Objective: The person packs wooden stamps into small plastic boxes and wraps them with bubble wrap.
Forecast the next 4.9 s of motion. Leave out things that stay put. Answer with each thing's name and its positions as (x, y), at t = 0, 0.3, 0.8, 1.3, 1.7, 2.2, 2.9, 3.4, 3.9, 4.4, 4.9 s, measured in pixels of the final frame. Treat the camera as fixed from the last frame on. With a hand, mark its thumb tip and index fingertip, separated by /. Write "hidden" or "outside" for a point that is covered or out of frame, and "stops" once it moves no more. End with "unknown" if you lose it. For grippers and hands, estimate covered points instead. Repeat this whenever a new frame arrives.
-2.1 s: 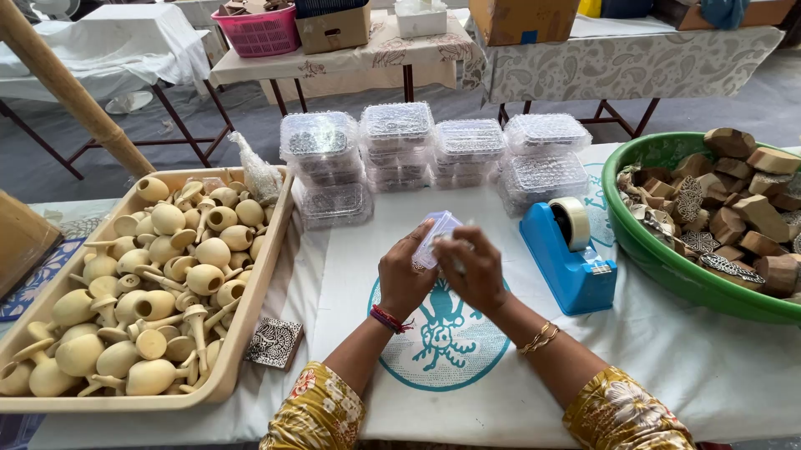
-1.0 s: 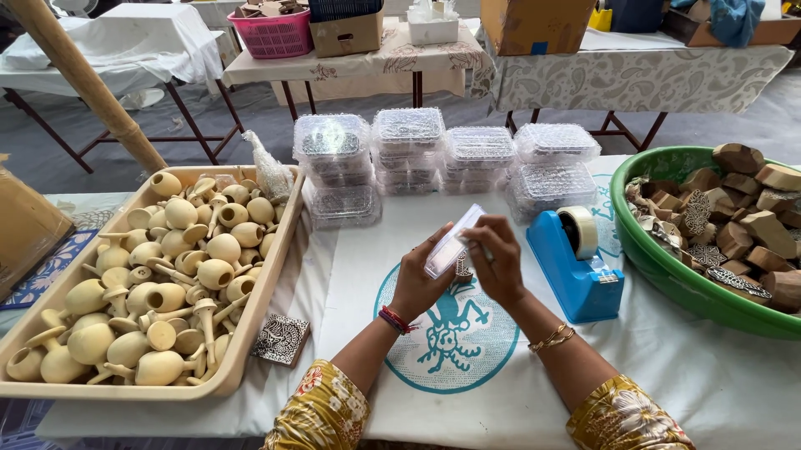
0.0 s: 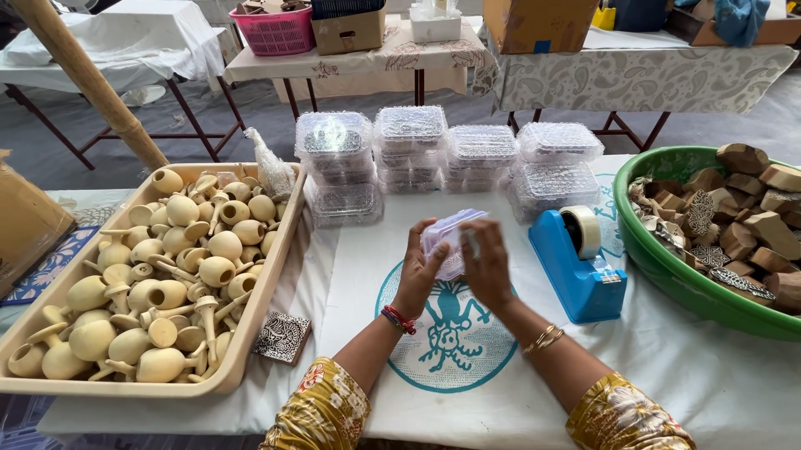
small clear plastic box with hinged lid: (451, 243) (448, 242) (455, 247) (447, 247) (440, 235) (433, 229) (436, 234) (451, 242) (429, 231) (442, 242) (458, 224)
grey wiping cloth: (471, 240) (466, 246) (454, 250) (466, 242) (436, 254) (437, 254) (428, 268) (498, 236) (487, 228) (528, 248) (528, 248)
left hand: (444, 247)/(436, 220) (429, 242)/(433, 222) (426, 240)/(439, 228) (429, 238)/(441, 228) (416, 234)/(414, 217) (395, 225)/(405, 212) (391, 229)/(410, 217) (408, 232)/(421, 217) (403, 226)/(405, 213) (434, 237)/(429, 217) (454, 252)/(443, 225)
right hand: (463, 239)/(463, 229) (455, 241)/(454, 232) (446, 247)/(442, 232) (455, 239)/(451, 228) (435, 272)/(423, 257) (434, 265)/(432, 253) (423, 279)/(419, 270) (478, 228)/(480, 221) (483, 228)/(482, 221) (452, 273)/(470, 204) (445, 266)/(471, 206)

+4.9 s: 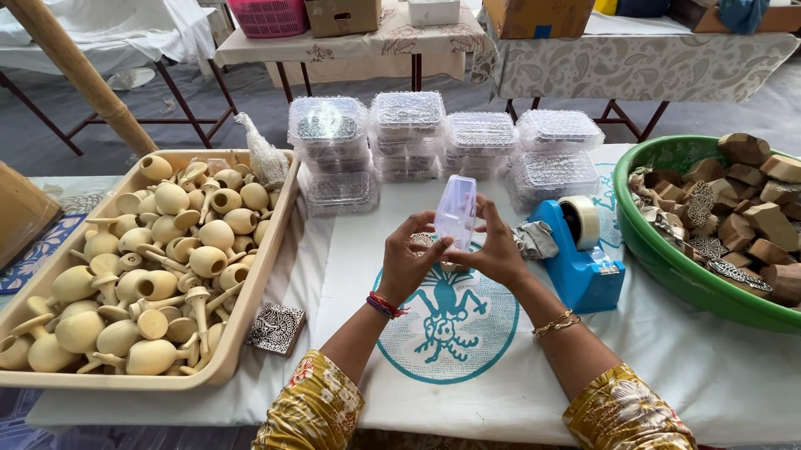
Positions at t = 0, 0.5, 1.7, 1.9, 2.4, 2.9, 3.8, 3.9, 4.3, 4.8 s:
small clear plastic box with hinged lid: (456, 215) (446, 218) (465, 211) (459, 212) (411, 217) (405, 218) (433, 231) (435, 235) (430, 244) (431, 248)
round carved wooden stamp: (422, 243) (422, 243) (422, 243) (422, 243) (422, 243) (422, 243) (421, 260) (421, 260) (418, 268) (413, 267)
left hand: (451, 243)/(440, 216) (430, 229)/(431, 223) (441, 249)/(426, 203) (440, 252)/(421, 200) (377, 211)/(391, 216) (370, 211)/(382, 220) (401, 232)/(404, 241) (410, 235)/(403, 240) (424, 248)/(390, 222) (424, 270)/(395, 210)
right hand: (442, 258)/(468, 197) (439, 261)/(463, 198) (465, 234)/(450, 212) (452, 244)/(450, 221) (425, 291)/(425, 232) (411, 281)/(423, 225) (421, 291)/(428, 249) (418, 289)/(429, 249) (433, 293)/(430, 244) (448, 280)/(438, 247)

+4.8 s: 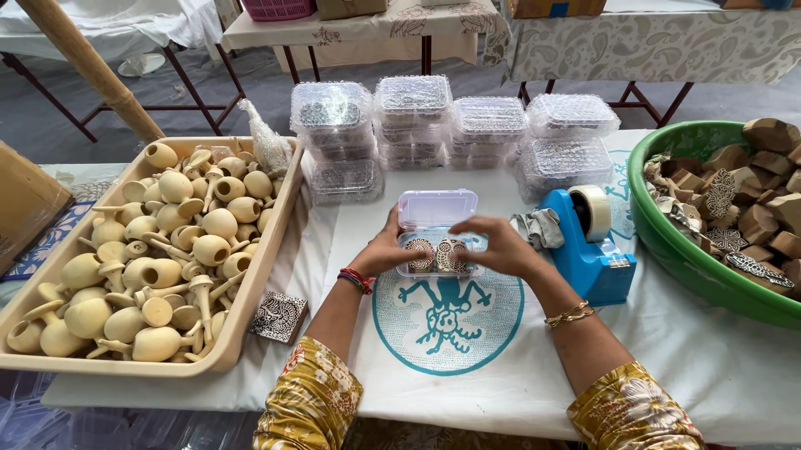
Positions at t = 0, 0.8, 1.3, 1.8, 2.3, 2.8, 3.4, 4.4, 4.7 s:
round carved wooden stamp: (419, 255) (425, 252) (429, 248) (431, 247) (430, 245) (431, 247) (428, 240) (417, 231) (417, 228)
leaf-shaped carved wooden stamp: (451, 256) (455, 254) (462, 247) (462, 247) (463, 245) (463, 247) (459, 240) (445, 232) (445, 229)
left hand: (432, 258)/(403, 196) (427, 281)/(419, 251) (432, 278)/(433, 244) (432, 281)/(432, 238) (439, 280)/(440, 233) (438, 279)/(442, 234) (433, 262)/(433, 228) (425, 246)/(416, 217) (423, 241)/(413, 214)
right hand: (456, 268)/(447, 235) (461, 296)/(439, 240) (465, 282)/(446, 232) (473, 285)/(449, 232) (469, 273)/(454, 230) (467, 276)/(453, 233) (468, 274)/(454, 231) (457, 246)/(445, 221) (454, 242)/(444, 217)

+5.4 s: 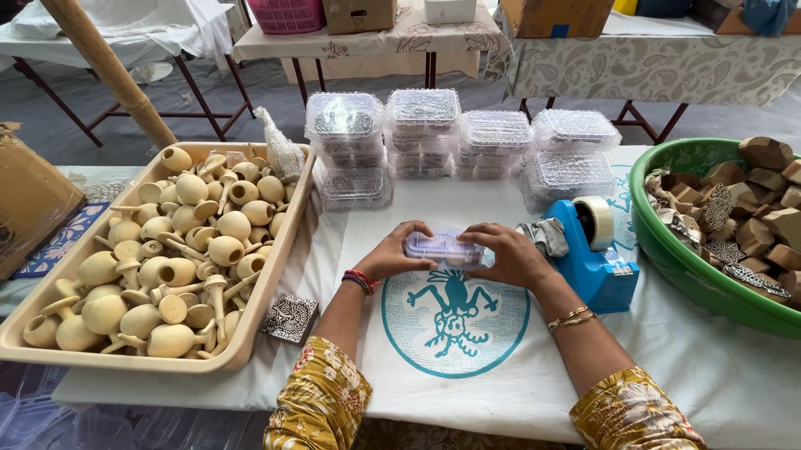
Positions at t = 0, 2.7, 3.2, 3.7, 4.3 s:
grey wiping cloth: (544, 238) (544, 238) hidden hidden (519, 238)
sheet of bubble wrap: hidden hidden (551, 245) (442, 216) (429, 227)
left hand: (436, 273)/(432, 237) (448, 264)/(440, 221) (446, 241)/(461, 227) (414, 217)/(412, 202) (371, 201)/(372, 206)
right hand: (466, 270)/(460, 236) (752, 339)/(746, 331) (505, 212)/(499, 203) (490, 211)/(498, 181) (520, 208)/(519, 200)

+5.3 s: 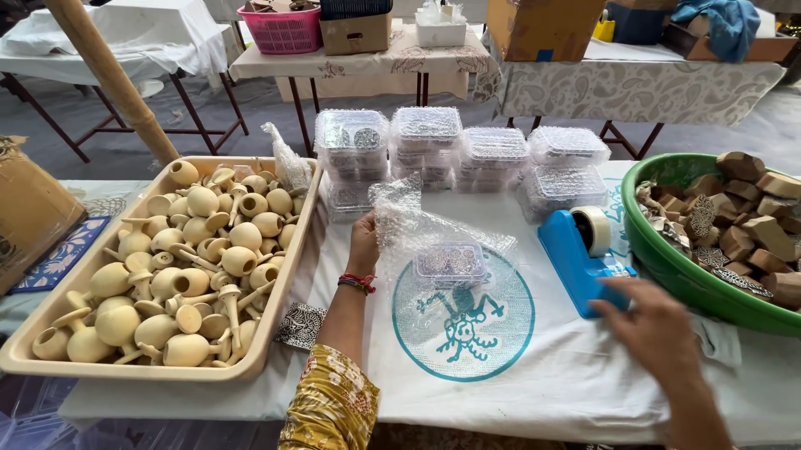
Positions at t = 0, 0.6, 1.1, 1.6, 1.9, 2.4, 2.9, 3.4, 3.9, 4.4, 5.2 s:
small clear plastic box with hinged lid: (449, 264) (449, 264) (449, 264) (449, 264) (449, 264) (449, 264) (444, 261) (479, 248) (514, 211) (474, 262) (458, 255)
round carved wooden stamp: (433, 264) (433, 264) (433, 264) (433, 264) (433, 264) (433, 264) (431, 257) (461, 249) (494, 200) (458, 264) (445, 258)
leaf-shaped carved wooden stamp: (463, 262) (463, 262) (463, 262) (463, 262) (463, 262) (463, 262) (458, 258) (493, 250) (523, 218) (491, 271) (475, 259)
sheet of bubble wrap: (432, 244) (424, 226) (444, 206) (445, 206) (448, 211) (453, 212) (455, 214) (460, 213) (460, 236) (453, 253) (453, 254)
left hand: (392, 218)/(396, 210) (392, 211)/(387, 225) (370, 216)/(372, 206) (381, 217)/(361, 185) (409, 235)/(415, 228) (409, 234)/(407, 234) (409, 242)/(407, 241) (408, 240)/(406, 251) (426, 281)/(439, 284) (417, 299)/(417, 290) (395, 301)/(401, 296)
right hand: (591, 311)/(600, 286) (467, 257)/(464, 255) (500, 235)/(499, 233) (491, 243)/(488, 240) (493, 244)/(488, 241) (435, 314)/(430, 298) (447, 299)/(446, 242) (499, 270)/(486, 241) (536, 220)/(520, 208) (496, 231)/(487, 239) (468, 289)/(461, 234)

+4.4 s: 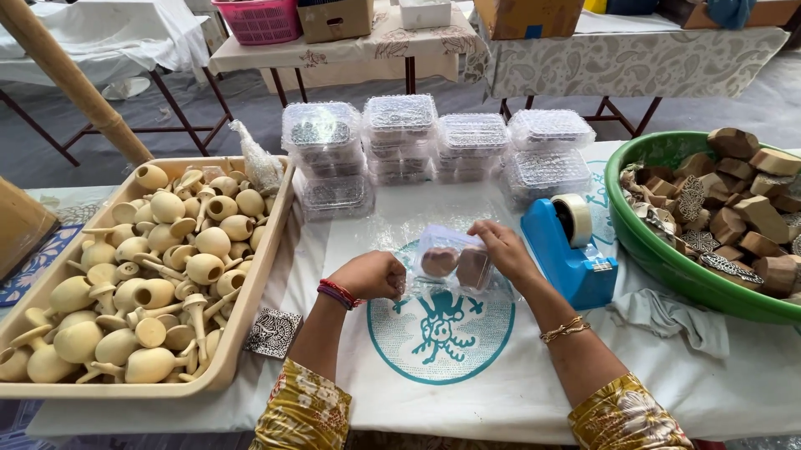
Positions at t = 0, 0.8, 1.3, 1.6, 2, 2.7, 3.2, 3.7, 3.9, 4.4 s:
small clear plastic box with hinged lid: (454, 259) (436, 253) (434, 263) (433, 264) (432, 264) (436, 266) (427, 268) stops
round carved wooden stamp: (438, 261) (422, 257) (420, 264) (421, 264) (420, 266) (422, 265) (413, 271) stops
leaf-shaped carved wooden stamp: (472, 267) (453, 256) (451, 262) (450, 261) (450, 261) (451, 262) (443, 264) stops
left hand: (395, 299)/(396, 290) (374, 302)/(380, 296) (383, 291)/(387, 282) (397, 290)/(393, 285) (397, 287)/(390, 284) (429, 313)/(427, 308) (403, 268)/(396, 270) (396, 255)/(387, 259) (393, 252)/(383, 258) (382, 271)/(379, 270)
right hand: (475, 226)/(468, 233) (447, 288)/(438, 231) (460, 292)/(448, 257) (470, 280)/(468, 274) (447, 286)/(439, 237) (453, 297)/(438, 241) (454, 286)/(443, 241) (495, 307)/(466, 260) (485, 267)/(476, 263) (473, 243)/(478, 242)

